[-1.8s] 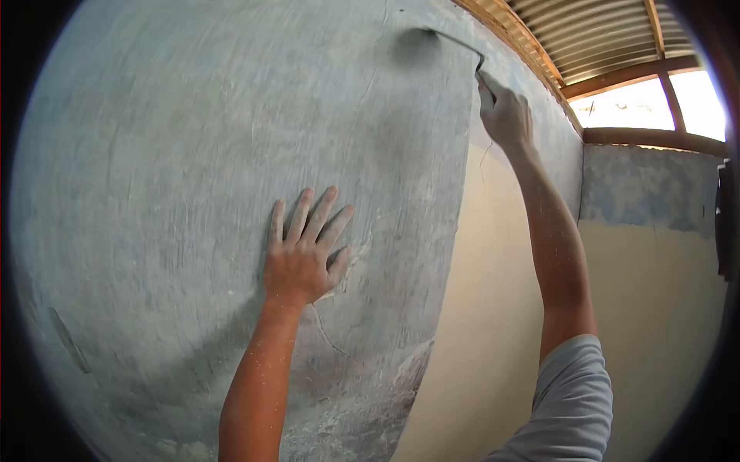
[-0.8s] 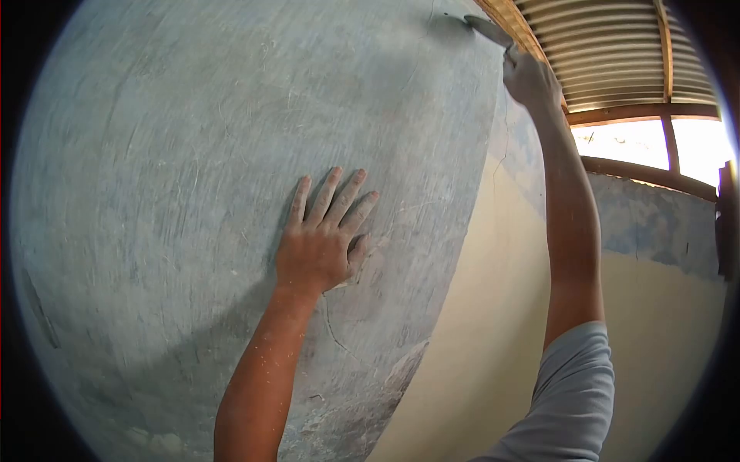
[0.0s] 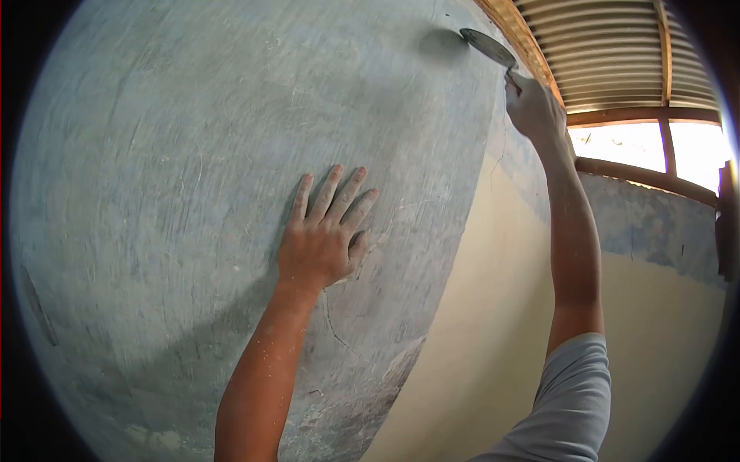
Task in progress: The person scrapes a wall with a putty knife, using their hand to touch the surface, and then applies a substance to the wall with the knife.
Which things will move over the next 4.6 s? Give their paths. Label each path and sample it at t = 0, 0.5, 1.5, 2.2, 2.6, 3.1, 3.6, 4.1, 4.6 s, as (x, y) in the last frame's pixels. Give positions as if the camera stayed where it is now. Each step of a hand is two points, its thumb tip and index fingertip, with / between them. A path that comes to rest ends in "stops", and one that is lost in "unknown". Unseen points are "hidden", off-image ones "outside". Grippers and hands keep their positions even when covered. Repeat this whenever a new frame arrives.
metal trowel with oval blade: (494, 51) (493, 47) (494, 29) (500, 39) (501, 29) (500, 37) (501, 31) (501, 27) (500, 34)
right hand: (510, 81)/(510, 76) (507, 79)/(507, 76) (509, 60)/(509, 56) (517, 63)/(517, 60) (516, 50)/(515, 51) (514, 57)/(514, 55) (515, 54)/(517, 51) (511, 51)/(511, 53) (509, 56)/(508, 55)

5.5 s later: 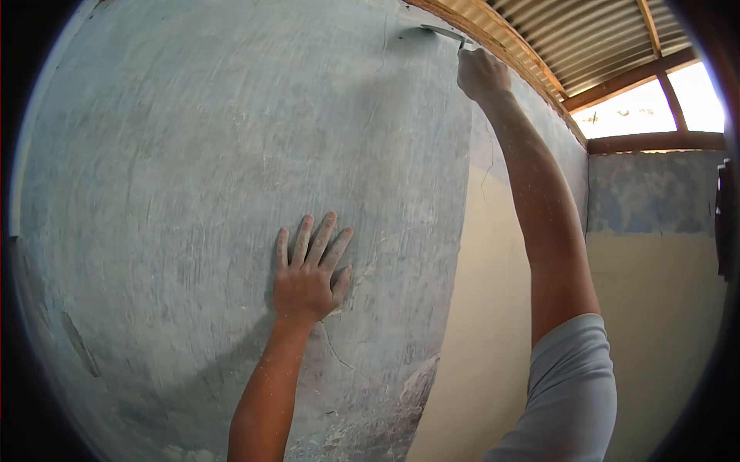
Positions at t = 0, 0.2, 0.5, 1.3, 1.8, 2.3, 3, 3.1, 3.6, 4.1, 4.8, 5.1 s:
metal trowel with oval blade: (450, 35) (454, 45) (453, 40) (446, 35) (444, 33) (445, 33) (440, 34) (439, 28) (438, 33) (441, 47) (454, 35) (455, 61)
right hand: (467, 66)/(466, 66) (472, 82)/(471, 82) (469, 71)/(471, 68) (463, 56)/(466, 56) (457, 48)/(463, 47) (459, 52)/(465, 51) (459, 56)/(462, 51) (458, 46)/(462, 45) (460, 54)/(462, 50) (465, 77)/(466, 73) (457, 68)/(457, 65) (461, 109)/(455, 110)

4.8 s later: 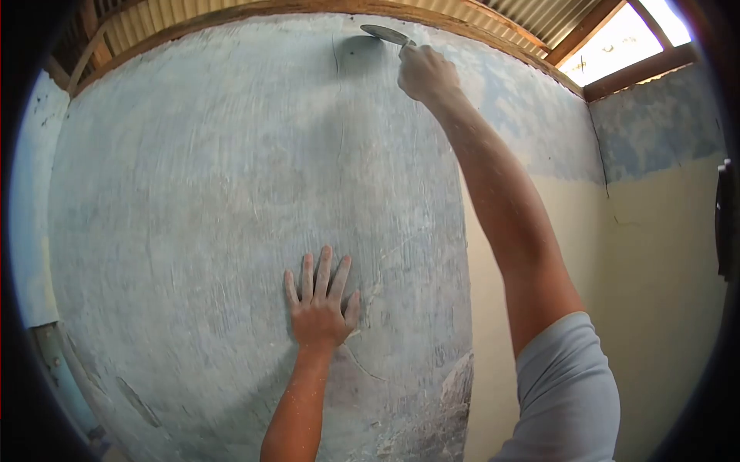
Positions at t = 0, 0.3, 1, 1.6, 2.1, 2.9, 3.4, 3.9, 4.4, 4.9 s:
metal trowel with oval blade: (393, 36) (400, 63) (396, 45) (396, 39) (399, 52) (393, 44) (396, 56) (387, 42) (399, 61) (403, 46)
right hand: (407, 68)/(408, 65) (421, 110)/(418, 112) (413, 77)/(413, 82) (404, 74)/(405, 78) (414, 91)/(412, 95) (412, 76)/(412, 79) (409, 97)/(407, 100) (398, 80)/(402, 85) (407, 97)/(410, 101) (414, 80)/(418, 84)

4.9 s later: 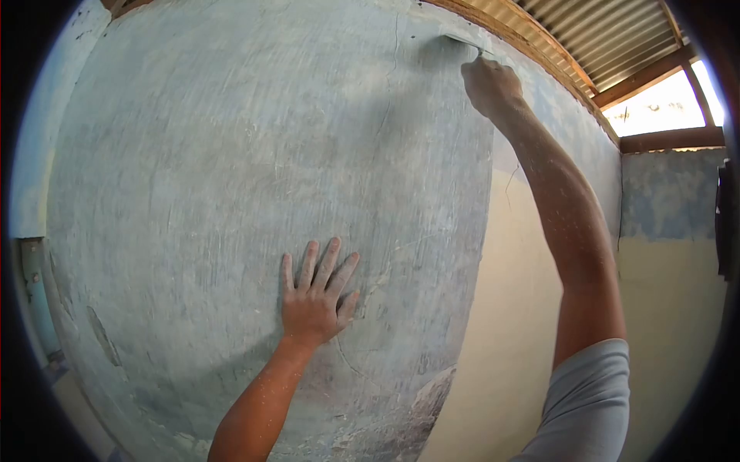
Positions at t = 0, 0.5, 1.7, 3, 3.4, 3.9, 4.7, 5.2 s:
metal trowel with oval blade: (472, 45) (475, 63) (547, 329) (552, 381) (543, 377) (534, 288) (469, 44) (459, 40)
left hand: (352, 293)/(354, 255) (353, 295)/(355, 256) (430, 267)/(439, 225) (468, 69)/(459, 42) (489, 118)/(496, 94) (451, 187)/(461, 155) (352, 251)/(355, 211) (352, 251)/(354, 213)
right hand: (474, 82)/(476, 86) (476, 100)/(479, 103) (523, 379)/(533, 363) (536, 363)/(543, 351) (521, 366)/(527, 352) (531, 346)/(539, 326) (476, 70)/(475, 67) (462, 64)/(462, 58)

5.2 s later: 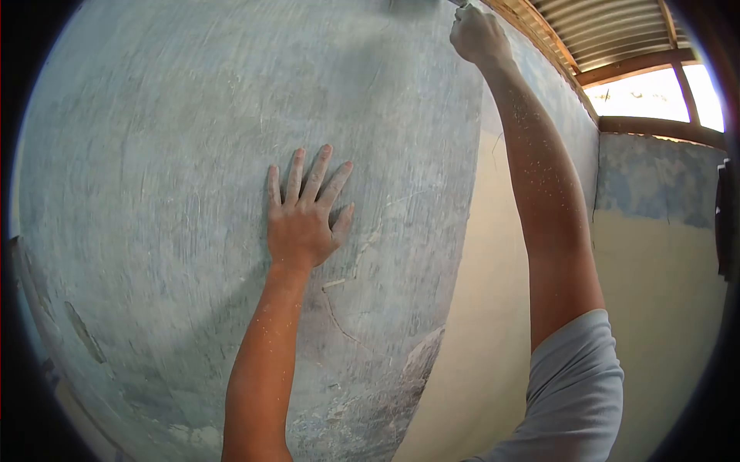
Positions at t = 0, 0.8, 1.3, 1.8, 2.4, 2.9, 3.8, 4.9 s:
metal trowel with oval blade: (459, 3) (453, 6) (455, 0) (457, 30) (459, 74) (453, 72) (464, 27) (452, 2)
right hand: (460, 26)/(459, 20) (461, 47)/(462, 38) (455, 39)/(458, 31) (448, 27)/(448, 17) (450, 142)/(451, 111) (432, 147)/(439, 123) (458, 182)/(460, 171) (455, 183)/(455, 172)

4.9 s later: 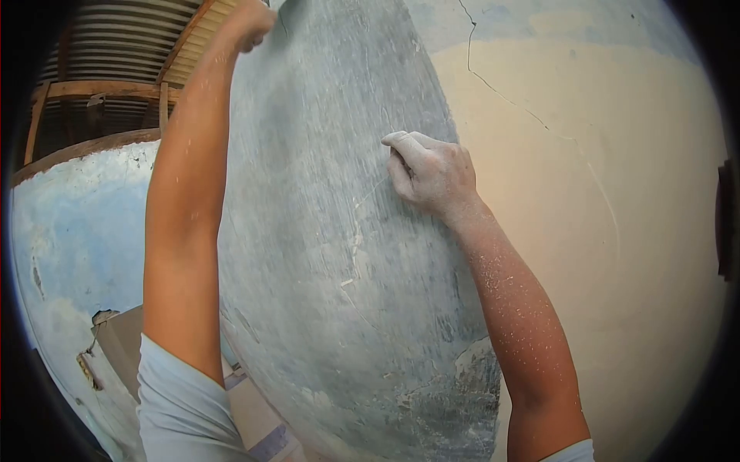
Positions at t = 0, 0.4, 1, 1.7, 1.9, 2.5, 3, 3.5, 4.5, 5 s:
metal trowel with oval blade: (273, 5) (273, 10) (276, 13) (281, 16) (294, 14) (277, 20) (279, 18) stops
left hand: (269, 11)/(264, 24) (270, 14)/(266, 26) (277, 15)/(267, 32) (277, 32)/(268, 50) (279, 11)/(270, 27) (277, 38)/(271, 53) (268, 47)/(263, 57) (270, 42)/(269, 52) (272, 33)/(266, 49) (273, 23)/(267, 38)

